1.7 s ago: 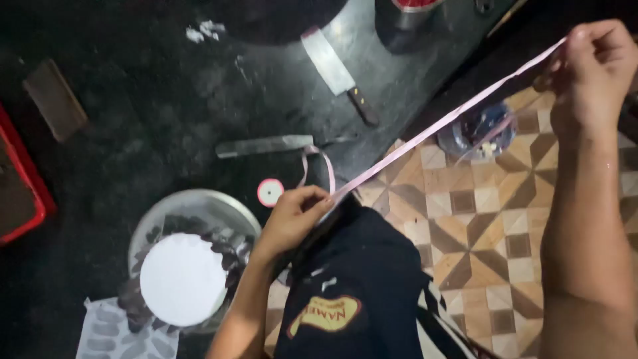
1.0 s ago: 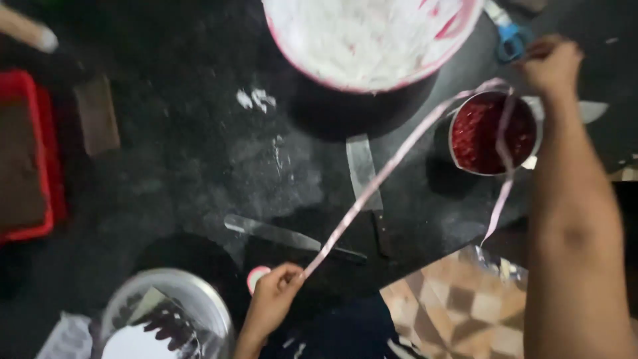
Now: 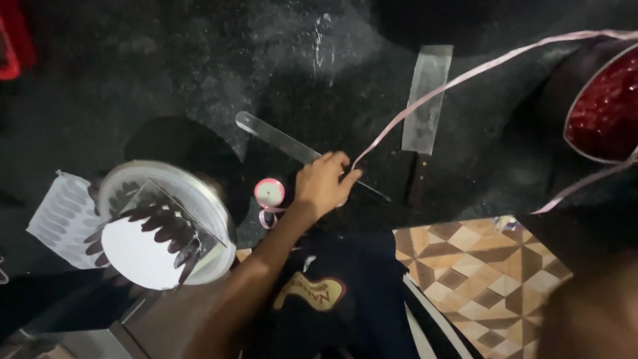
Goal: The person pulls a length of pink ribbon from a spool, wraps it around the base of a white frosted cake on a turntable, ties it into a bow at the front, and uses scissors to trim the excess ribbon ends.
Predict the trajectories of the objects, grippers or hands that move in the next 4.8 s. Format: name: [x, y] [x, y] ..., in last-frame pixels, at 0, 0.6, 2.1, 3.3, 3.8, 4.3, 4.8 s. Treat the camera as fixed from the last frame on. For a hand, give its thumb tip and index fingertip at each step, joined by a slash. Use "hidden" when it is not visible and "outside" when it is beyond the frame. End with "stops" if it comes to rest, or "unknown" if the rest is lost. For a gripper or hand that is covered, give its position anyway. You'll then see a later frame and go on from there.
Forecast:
blue-handled scissors: hidden [402, 232] [399, 87] [382, 74] [410, 81] [465, 27] [465, 27]
cut piece of pink ribbon: [508, 56] [517, 101] [554, 192] [265, 243] [92, 174] outside outside
long pink ribbon strand: [267, 216] [267, 216] [267, 216] [267, 216] [267, 216] [228, 210] [194, 341]
left hand: [357, 171]/[344, 166] [363, 173]/[368, 173] [328, 231]/[325, 219] [251, 106]/[274, 135] [266, 100]/[231, 70] [281, 255]/[285, 241] [306, 314]/[315, 289]

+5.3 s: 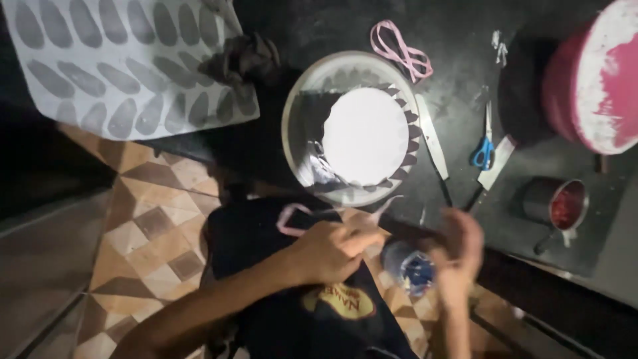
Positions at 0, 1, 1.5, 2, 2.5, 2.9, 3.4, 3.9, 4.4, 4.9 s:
long pink ribbon strand: [334, 217] [246, 109] [214, 123] [247, 47] outside outside [270, 15] [257, 146] [291, 171] [295, 166]
left hand: [358, 253]/[372, 241] [186, 158]/[192, 147] [205, 147]/[206, 128] [251, 60]/[245, 42] outside outside [266, 15]/[276, 8] [252, 82]/[255, 79] [269, 132]/[274, 132] [302, 186]/[300, 184]
right hand: [430, 250]/[452, 219] [328, 86]/[325, 77] [340, 96]/[343, 93] [395, 34]/[393, 36] outside outside [385, 57]/[385, 51] [373, 144]/[365, 148] [341, 164]/[338, 160] [325, 164]/[325, 158]

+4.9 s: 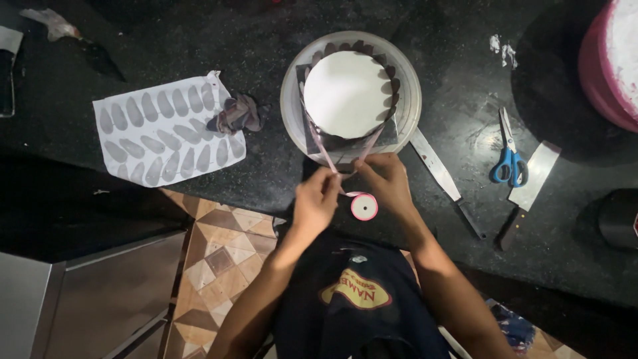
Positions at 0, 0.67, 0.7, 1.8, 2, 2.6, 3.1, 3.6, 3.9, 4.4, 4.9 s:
long pink ribbon strand: [336, 168] [343, 162] [344, 162] [328, 163] [329, 163] [326, 147] [326, 149] [327, 149] [326, 151] [337, 147] [338, 144]
left hand: [339, 176]/[338, 176] [335, 172]/[336, 163] [336, 170]/[336, 163] [292, 163]/[301, 156] [257, 158]/[275, 154] [233, 150]/[250, 148] [229, 148]/[246, 145] [253, 179]/[269, 178] [303, 190]/[286, 186] [319, 155]/[316, 155] [325, 148]/[323, 144]
right hand: [361, 164]/[362, 162] [352, 167]/[348, 168] [352, 167]/[347, 168] [347, 169]/[340, 169] [349, 168]/[344, 166] [370, 156]/[377, 155] [374, 153]/[382, 151] [372, 143]/[375, 142] [372, 143]/[376, 142] [375, 139]/[380, 139] [366, 147]/[372, 141]

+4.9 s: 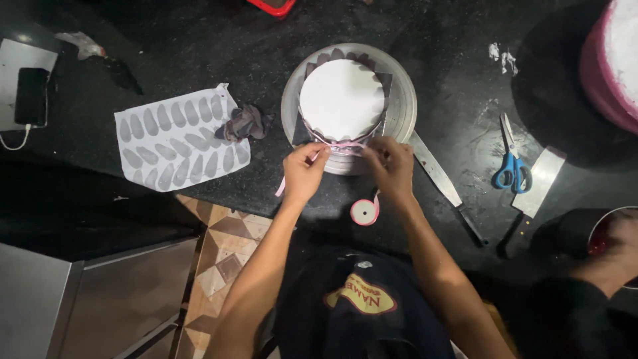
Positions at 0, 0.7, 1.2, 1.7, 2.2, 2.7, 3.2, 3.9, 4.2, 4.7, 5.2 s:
left hand: [328, 150]/[326, 146] [328, 150]/[325, 147] [340, 150]/[347, 162] [342, 155]/[355, 159] [335, 152]/[339, 161] [332, 149]/[336, 157] [329, 152]/[327, 152] [338, 159]/[324, 146] [325, 158]/[325, 148] [338, 163]/[345, 159] [338, 165]/[349, 158]
right hand: [368, 149]/[373, 143] [365, 146]/[367, 145] [368, 147]/[370, 145] [353, 167]/[354, 165] [358, 163]/[361, 164] [360, 164]/[363, 166] [365, 164]/[364, 159] [359, 159]/[366, 160] [355, 157]/[356, 155] [354, 157]/[360, 145] [351, 160]/[355, 154]

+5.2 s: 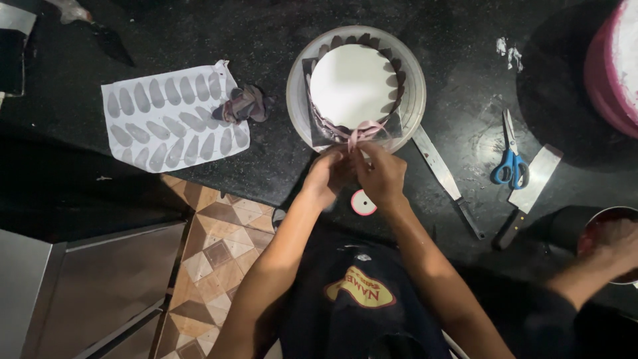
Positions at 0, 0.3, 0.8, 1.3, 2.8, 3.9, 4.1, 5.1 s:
long pink ribbon strand: [356, 136] [354, 136] [350, 141] [342, 141] [345, 142] [338, 146] [339, 145] [343, 149]
left hand: [339, 154]/[351, 147] [335, 152]/[345, 147] [340, 153]/[345, 143] [328, 150]/[334, 147] [309, 137]/[312, 133] [323, 154]/[310, 134] [320, 149]/[311, 136] [320, 154]/[322, 153]
right hand: [355, 150]/[360, 144] [361, 156]/[354, 146] [357, 157]/[352, 149] [367, 148]/[373, 141] [391, 147]/[397, 139] [384, 162]/[382, 162] stops

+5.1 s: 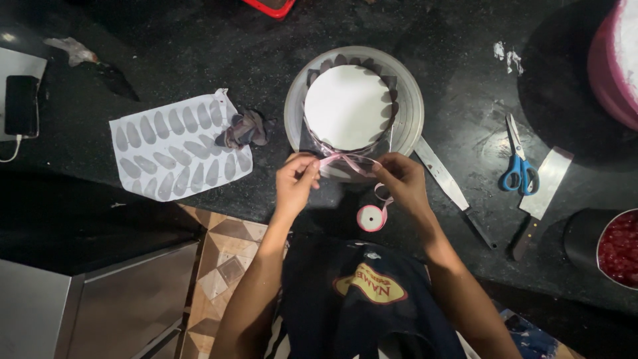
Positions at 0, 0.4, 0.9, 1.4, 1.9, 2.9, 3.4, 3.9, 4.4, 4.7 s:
left hand: [316, 162]/[319, 162] [316, 155]/[317, 169] [303, 139]/[306, 153] [295, 139]/[303, 152] [310, 145]/[315, 151] [316, 154]/[314, 149] [310, 150]/[314, 152] [304, 145]/[308, 146] [301, 144]/[304, 143] [306, 151]/[309, 151]
right hand: [376, 166]/[377, 166] [376, 165]/[377, 162] [385, 166]/[386, 152] [385, 161]/[388, 152] [369, 162]/[369, 163] [381, 175]/[384, 161] [385, 171]/[392, 172] [386, 167]/[392, 176] [388, 166]/[395, 174] [386, 163]/[390, 166]

